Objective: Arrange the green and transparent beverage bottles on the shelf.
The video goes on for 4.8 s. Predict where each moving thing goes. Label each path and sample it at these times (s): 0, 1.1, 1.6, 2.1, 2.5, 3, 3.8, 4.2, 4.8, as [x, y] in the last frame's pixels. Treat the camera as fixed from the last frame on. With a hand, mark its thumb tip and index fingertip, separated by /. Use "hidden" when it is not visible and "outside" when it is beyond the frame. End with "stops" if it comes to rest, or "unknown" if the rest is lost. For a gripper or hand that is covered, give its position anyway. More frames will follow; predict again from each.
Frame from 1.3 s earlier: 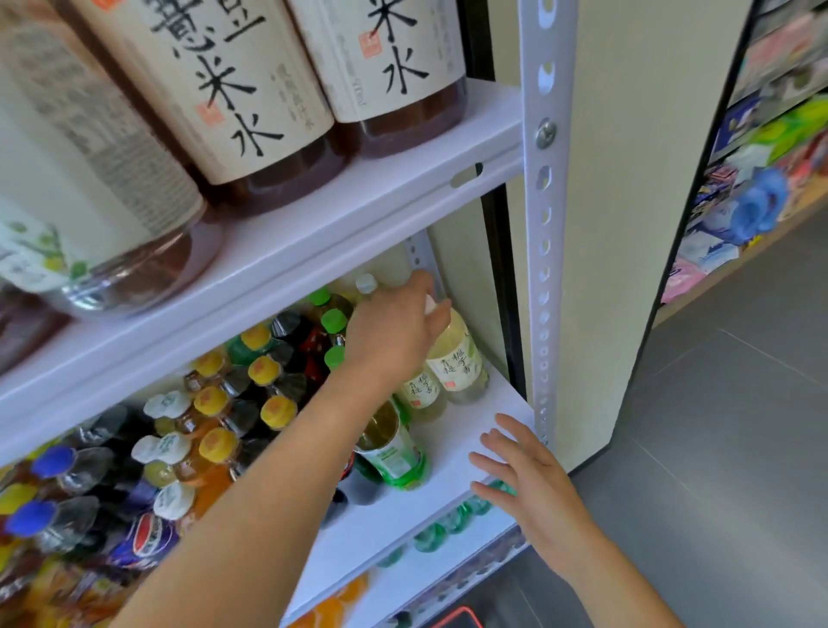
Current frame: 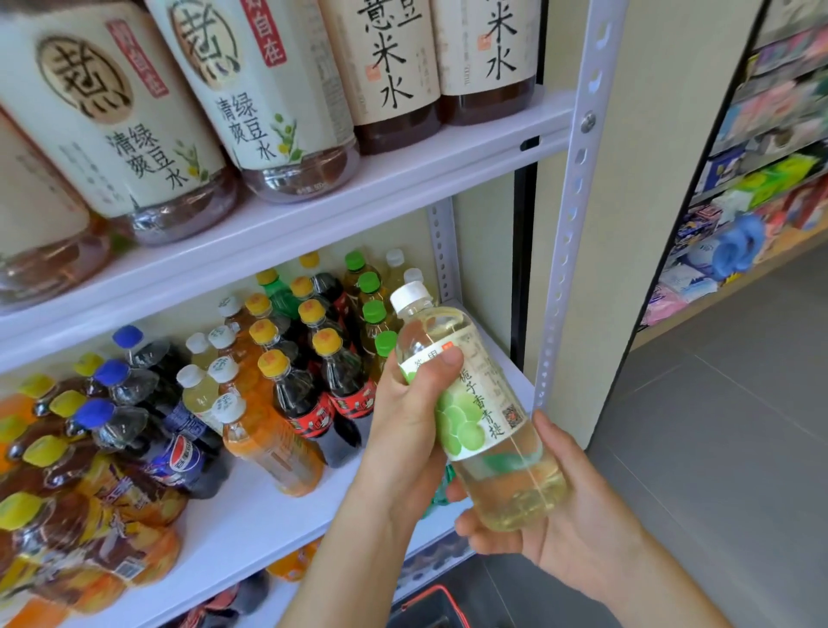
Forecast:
pale drink bottle with white cap and green grape label: [476, 412] [455, 409] [469, 417] [501, 441] [498, 419] [492, 393] [477, 362] [444, 367] [450, 364]
left hand: [468, 360]/[454, 337] [438, 328]/[435, 329] [470, 366]/[431, 335] [504, 380]/[508, 344] [488, 331]/[485, 343] [457, 273]/[473, 289] [437, 312]/[438, 297] [428, 311]/[444, 299] [413, 368]/[409, 340]
right hand: [523, 414]/[440, 453] [501, 454]/[480, 420] [472, 512]/[502, 412] [488, 466]/[473, 400] [488, 425]/[479, 371] [476, 435]/[483, 363] [449, 400]/[483, 344] [425, 401]/[452, 352] [432, 395]/[455, 350]

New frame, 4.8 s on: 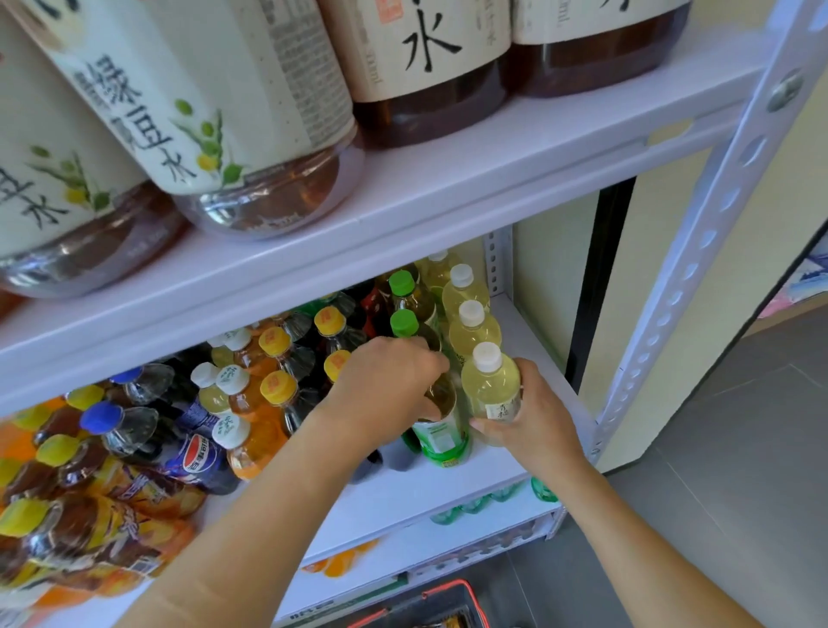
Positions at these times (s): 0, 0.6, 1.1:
left hand: [445, 401]/[445, 361] [361, 369]/[352, 340] [305, 417]/[290, 368]
right hand: [468, 424]/[499, 371] [463, 412]/[493, 332] [435, 404]/[425, 359]

